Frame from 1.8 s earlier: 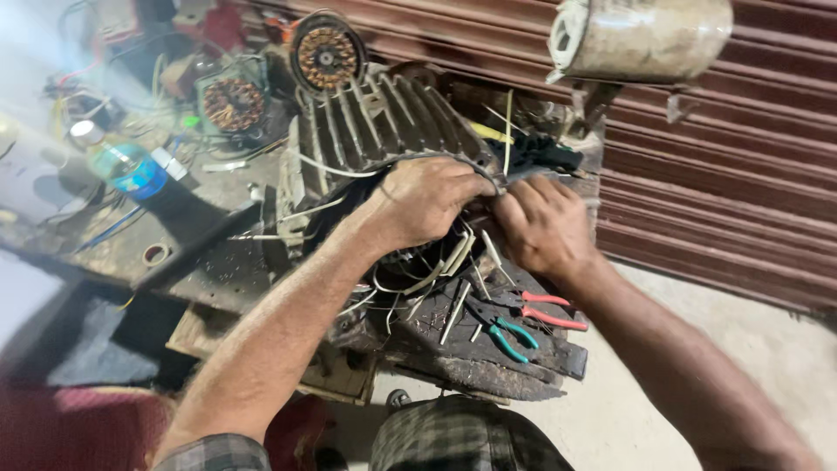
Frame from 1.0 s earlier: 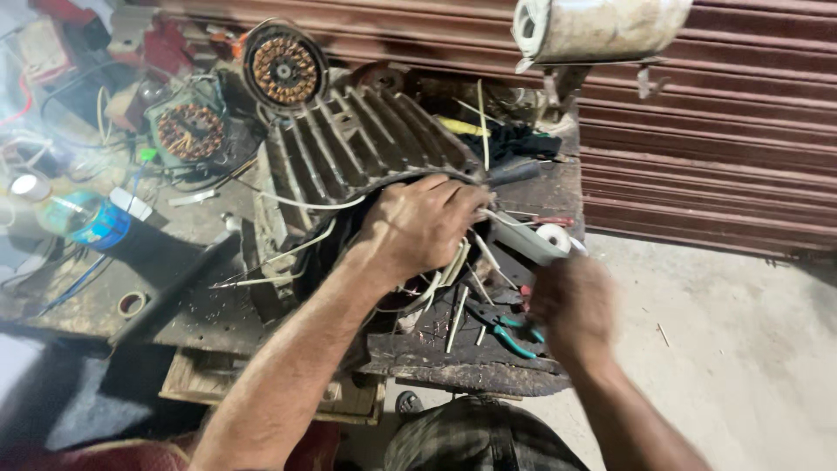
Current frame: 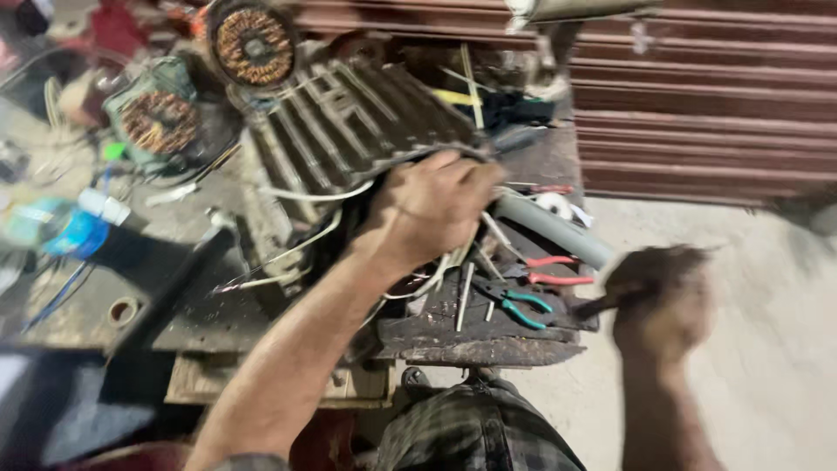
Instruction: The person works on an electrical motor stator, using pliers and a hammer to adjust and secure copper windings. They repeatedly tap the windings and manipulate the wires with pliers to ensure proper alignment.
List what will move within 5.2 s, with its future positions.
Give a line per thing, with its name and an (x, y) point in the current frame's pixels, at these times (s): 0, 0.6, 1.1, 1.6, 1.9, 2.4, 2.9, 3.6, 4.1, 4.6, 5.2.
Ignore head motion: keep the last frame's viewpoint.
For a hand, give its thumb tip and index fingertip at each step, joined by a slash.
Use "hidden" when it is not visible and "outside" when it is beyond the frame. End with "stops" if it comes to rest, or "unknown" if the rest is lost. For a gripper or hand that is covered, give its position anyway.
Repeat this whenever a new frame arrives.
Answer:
flat metal scraping knife: (630, 293) (643, 252) (626, 209) (586, 141) (657, 190) (607, 272) (594, 283) (613, 273) (548, 156) (697, 67) (710, 84)
sleeved copper lead wires: (504, 194) (500, 197) (501, 197) (505, 197) (500, 198) (515, 186) (504, 187) (506, 188) (511, 116) (522, 110) (521, 120)
left hand: (487, 183)/(493, 172) (477, 198)/(492, 181) (483, 195)/(494, 176) (465, 192)/(491, 178) (483, 194)/(498, 183) (494, 184)/(501, 166) (491, 190)/(489, 171) (513, 178)/(501, 163) (501, 138)/(489, 118) (513, 128)/(500, 122) (512, 132)/(499, 127)
right hand: (683, 238)/(642, 266) (622, 232)/(614, 228) (560, 239)/(593, 237) (530, 206)/(559, 190) (580, 214)/(618, 203) (620, 234)/(594, 251) (655, 222)/(613, 258) (678, 223)/(640, 220) (538, 153)/(524, 137) (751, 2)/outside (753, 36)/(741, 38)

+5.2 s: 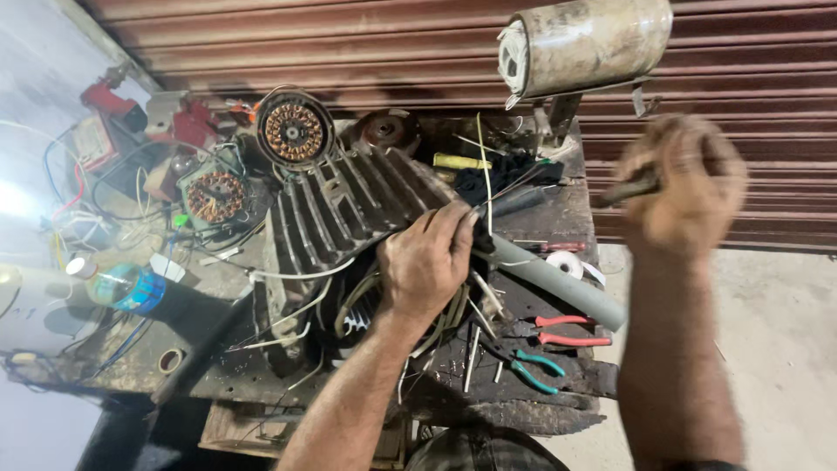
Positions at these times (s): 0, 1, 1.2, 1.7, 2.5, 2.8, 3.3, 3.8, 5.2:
flat metal scraping knife: (641, 186) (527, 205) (484, 215) (546, 172) (527, 185) (567, 173) (501, 237) (632, 309) (542, 247)
sleeved copper lead wires: (481, 205) (469, 201) (466, 209) (476, 207) (476, 211) (478, 207) (478, 228) (468, 271) (481, 269)
left hand: (471, 217)/(462, 211) (456, 219)/(451, 208) (461, 219)/(458, 207) (468, 215)/(463, 213) (467, 215)/(463, 216) (471, 212)/(464, 210) (458, 236)/(463, 221) (451, 243)/(455, 243) (457, 254)/(475, 257)
right hand: (679, 141)/(663, 145) (526, 213)/(522, 196) (486, 221)/(478, 199) (548, 161)/(543, 160) (537, 186)/(525, 161) (566, 164)/(565, 163) (489, 236)/(488, 214) (663, 248)/(650, 246) (502, 263)/(509, 257)

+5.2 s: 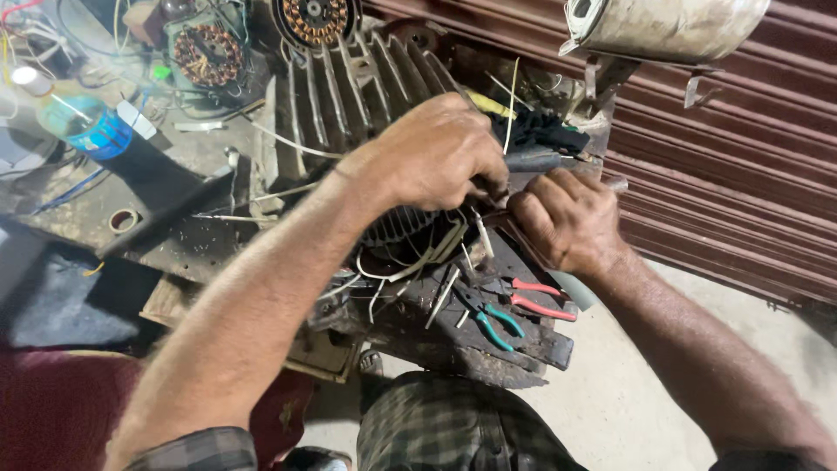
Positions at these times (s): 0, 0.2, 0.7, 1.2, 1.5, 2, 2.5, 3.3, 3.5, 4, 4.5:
flat metal scraping knife: (562, 200) (626, 244) (594, 254) (577, 232) (568, 267) (566, 298) (554, 307) (508, 136) (478, 111) (548, 71) (532, 48)
sleeved copper lead wires: (494, 207) (497, 202) (496, 201) (488, 210) (497, 204) (513, 206) (521, 206) (492, 92) (489, 97) (467, 101) (466, 103)
left hand: (475, 185)/(492, 192) (475, 179)/(492, 194) (468, 186)/(489, 199) (461, 199)/(488, 206) (476, 196)/(489, 208) (474, 186)/(498, 209) (465, 170)/(501, 191) (468, 135)/(467, 117) (464, 135)/(464, 114) (458, 126)/(449, 118) (453, 130)/(445, 126)
right hand: (516, 208)/(526, 202) (546, 268)/(584, 260) (518, 263)/(557, 265) (509, 235)/(532, 245) (514, 260)/(558, 261) (537, 276)/(556, 279) (561, 297)/(548, 296) (510, 141)/(505, 110) (486, 122)/(481, 109) (556, 21)/(545, 28) (513, 24)/(505, 23)

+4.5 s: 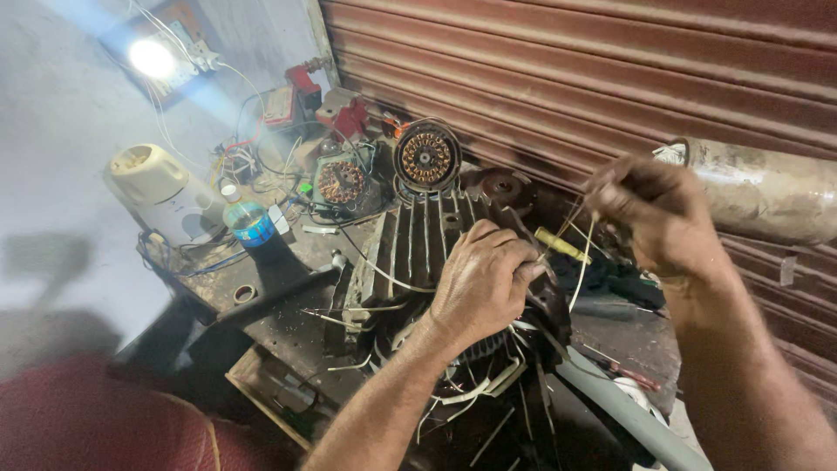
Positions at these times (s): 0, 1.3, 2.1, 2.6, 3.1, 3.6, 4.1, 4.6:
flat metal scraping knife: (615, 216) (567, 260) (539, 298) (592, 395) (505, 376) (526, 405) (523, 373) (575, 390)
sleeved copper lead wires: (549, 249) (549, 253) (537, 273) (520, 301) (508, 347) (519, 340) (508, 338) (510, 354)
left hand: (534, 269)/(528, 263) (534, 273)/(526, 265) (498, 285)/(513, 281) (501, 307)/(510, 295) (486, 327)/(505, 326) (494, 327)/(506, 337) (479, 320)/(499, 329) (499, 349)/(506, 343)
right hand: (599, 196)/(592, 194) (576, 266)/(567, 240) (535, 287)/(537, 281) (624, 380)/(617, 353) (512, 349)/(539, 324) (496, 426)/(563, 375) (507, 352)/(524, 330) (540, 367)/(554, 355)

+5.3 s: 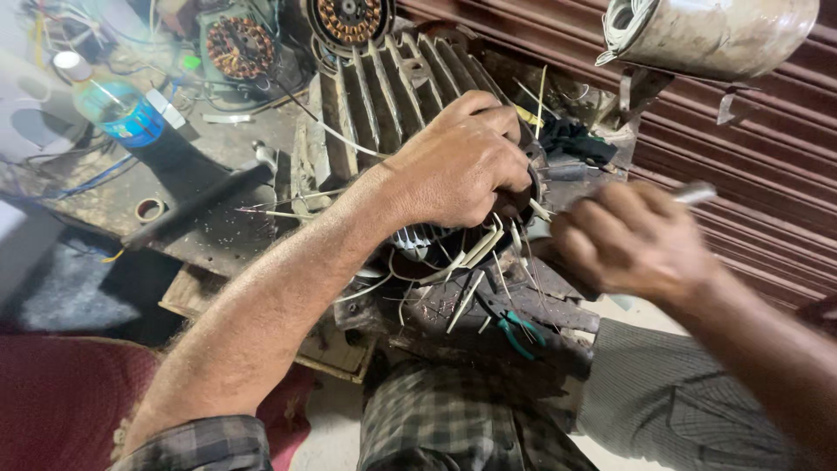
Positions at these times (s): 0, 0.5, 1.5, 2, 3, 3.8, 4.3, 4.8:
flat metal scraping knife: (628, 213) (647, 284) (644, 248) (520, 160) outside (555, 61) outside (525, 217)
sleeved copper lead wires: (536, 207) (536, 211) (469, 152) (465, 150) (467, 146) (457, 145) (434, 210) (476, 194)
left hand: (495, 184)/(519, 192) (515, 221)/(523, 207) (417, 131)/(425, 124) (397, 122)/(419, 126) (435, 189)/(369, 64) (434, 204)/(390, 72) (440, 221)/(416, 88) (443, 207)/(449, 117)
right hand: (569, 210)/(571, 217) (585, 281)/(620, 269) (638, 243)/(634, 226) (515, 189)/(509, 150) (488, 67)/(486, 57) (555, 15)/outside outside (525, 214)/(519, 180)

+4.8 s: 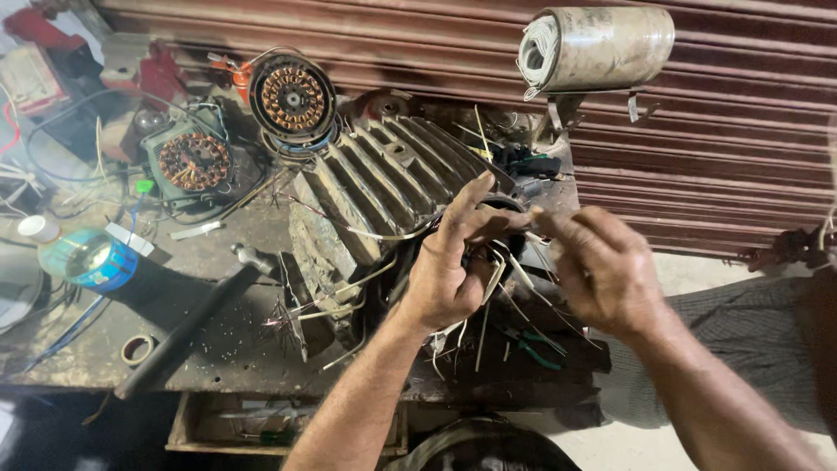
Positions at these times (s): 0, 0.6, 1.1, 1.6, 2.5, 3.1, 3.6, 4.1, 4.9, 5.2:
flat metal scraping knife: (562, 242) (617, 311) (647, 349) (606, 281) (624, 304) (574, 258) (607, 251) (577, 287) (606, 259) (524, 346)
sleeved copper lead wires: (523, 235) (533, 258) (555, 262) (572, 285) (572, 285) (541, 209) (528, 210) (543, 192) (519, 186) (519, 186)
left hand: (487, 255)/(486, 177) (492, 270)/(521, 202) (524, 255)/(529, 188) (543, 252)/(527, 190) (643, 318)/(606, 239) (535, 229)/(560, 199) (540, 322)/(563, 301) (575, 207)/(578, 198) (465, 377)/(470, 363) (514, 394)/(510, 378)
right hand: (561, 240)/(546, 212) (575, 321)/(595, 286) (638, 321)/(641, 303) (589, 252)/(587, 257) (582, 409)/(588, 336) (568, 242)/(553, 248) (617, 229)/(597, 229) (572, 277)/(563, 269) (604, 244)/(597, 251) (525, 324)/(517, 327)

